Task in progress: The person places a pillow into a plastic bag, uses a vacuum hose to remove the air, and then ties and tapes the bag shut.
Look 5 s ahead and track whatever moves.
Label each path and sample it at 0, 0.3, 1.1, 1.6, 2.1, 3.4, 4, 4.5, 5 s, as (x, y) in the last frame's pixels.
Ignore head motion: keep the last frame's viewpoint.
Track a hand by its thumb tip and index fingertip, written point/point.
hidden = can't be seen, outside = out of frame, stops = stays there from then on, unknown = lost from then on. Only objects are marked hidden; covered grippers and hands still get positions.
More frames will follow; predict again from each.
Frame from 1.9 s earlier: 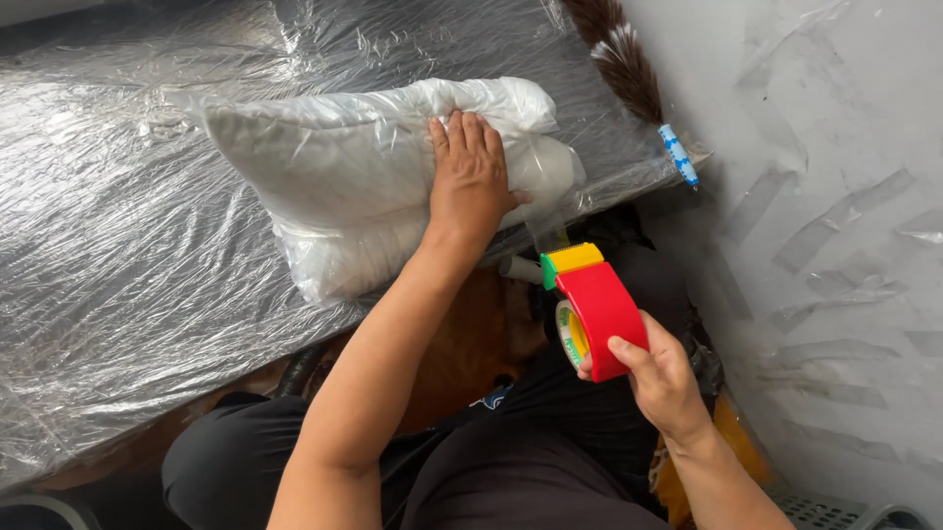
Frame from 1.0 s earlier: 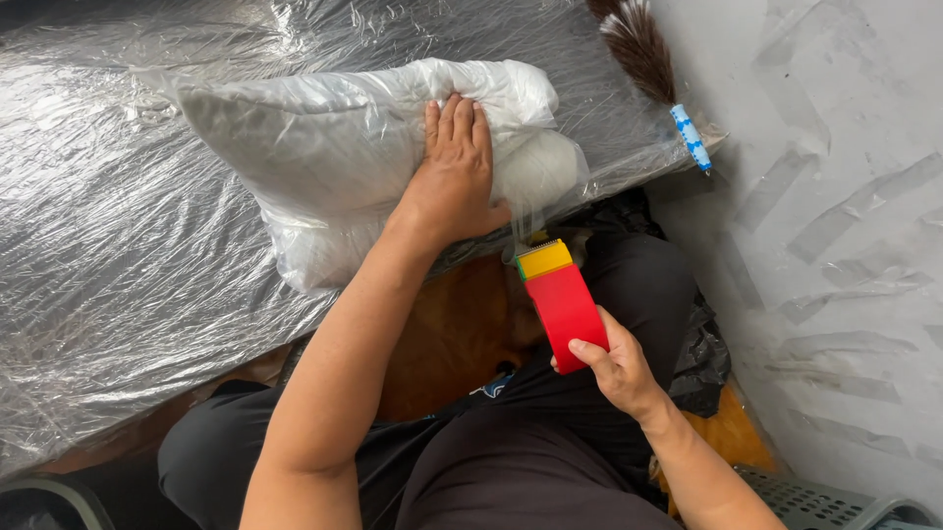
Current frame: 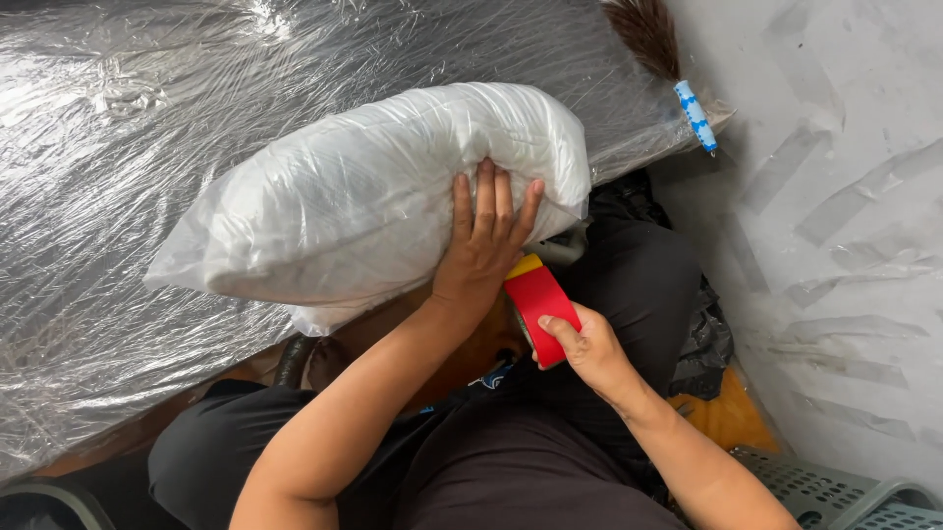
white pillow in clear plastic bag: (383, 199) (380, 168) (374, 163) (384, 175) (400, 198) (405, 135) (377, 160) (388, 155) (402, 145)
red, yellow and green tape dispenser: (541, 309) (512, 323) (514, 352) (539, 343) (681, 35) (544, 36) (430, 167) (341, 210) (316, 230)
left hand: (519, 241)/(537, 183) (518, 214)/(530, 135) (553, 147)/(493, 25) (463, 83)/outside (380, 329)/(289, 212) (373, 249)/(311, 171) (377, 241)/(302, 205) (355, 234)/(311, 204) (378, 248)/(308, 192)
right hand: (533, 319)/(532, 332) (517, 325)/(512, 332) (524, 350)/(513, 350) (572, 349)/(551, 349) (678, 53)/(679, 39) (647, 21)/(575, 37) (506, 136)/(439, 158) (348, 205)/(352, 212) (304, 233)/(317, 242)

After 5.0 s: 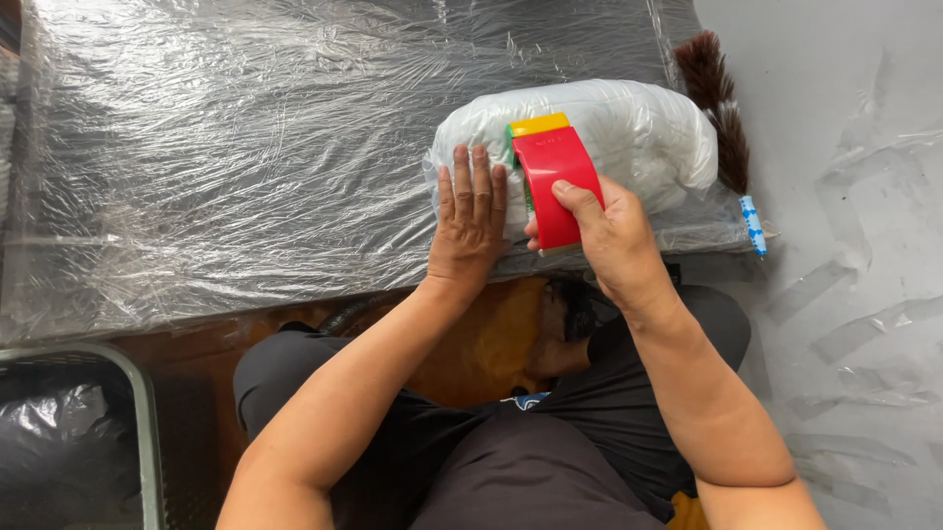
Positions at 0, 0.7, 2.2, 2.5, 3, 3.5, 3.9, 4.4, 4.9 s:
white pillow in clear plastic bag: (578, 156) (582, 152) (593, 158) (593, 156) (594, 166) (599, 171) (601, 188) (605, 191) (603, 162)
red, yellow and green tape dispenser: (556, 180) (555, 252) (542, 314) (541, 304) (537, 315) (537, 316) (539, 328) (539, 329) (595, 351)
left hand: (503, 236)/(500, 164) (493, 193)/(500, 145) (526, 223)/(501, 130) (530, 233)/(500, 129) (538, 273)/(500, 149) (535, 270)/(498, 151) (531, 250)/(513, 191) (521, 241)/(514, 203) (533, 246)/(505, 131)
right hand: (551, 177)/(544, 191) (555, 270)/(544, 282) (553, 330)/(538, 326) (548, 316)/(534, 314) (544, 326)/(530, 325) (544, 325)/(531, 326) (544, 331)/(536, 341) (545, 318)/(533, 331) (626, 361)/(608, 362)

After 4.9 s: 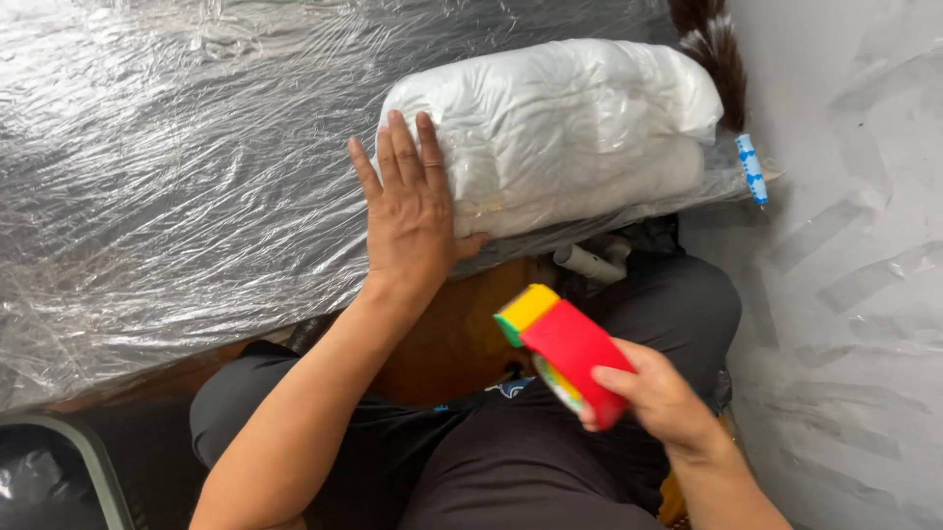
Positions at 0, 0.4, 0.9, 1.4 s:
white pillow in clear plastic bag: (553, 138) (555, 114) stops
red, yellow and green tape dispenser: (566, 353) (782, 150) (695, 94) (728, 84)
left hand: (486, 242)/(424, 118) (489, 217)/(461, 91) (482, 226)/(459, 88) (481, 229)/(460, 96)
right hand: (596, 370)/(580, 366) (771, 166)/(771, 170) (677, 137)/(700, 119) (748, 67)/(769, 16)

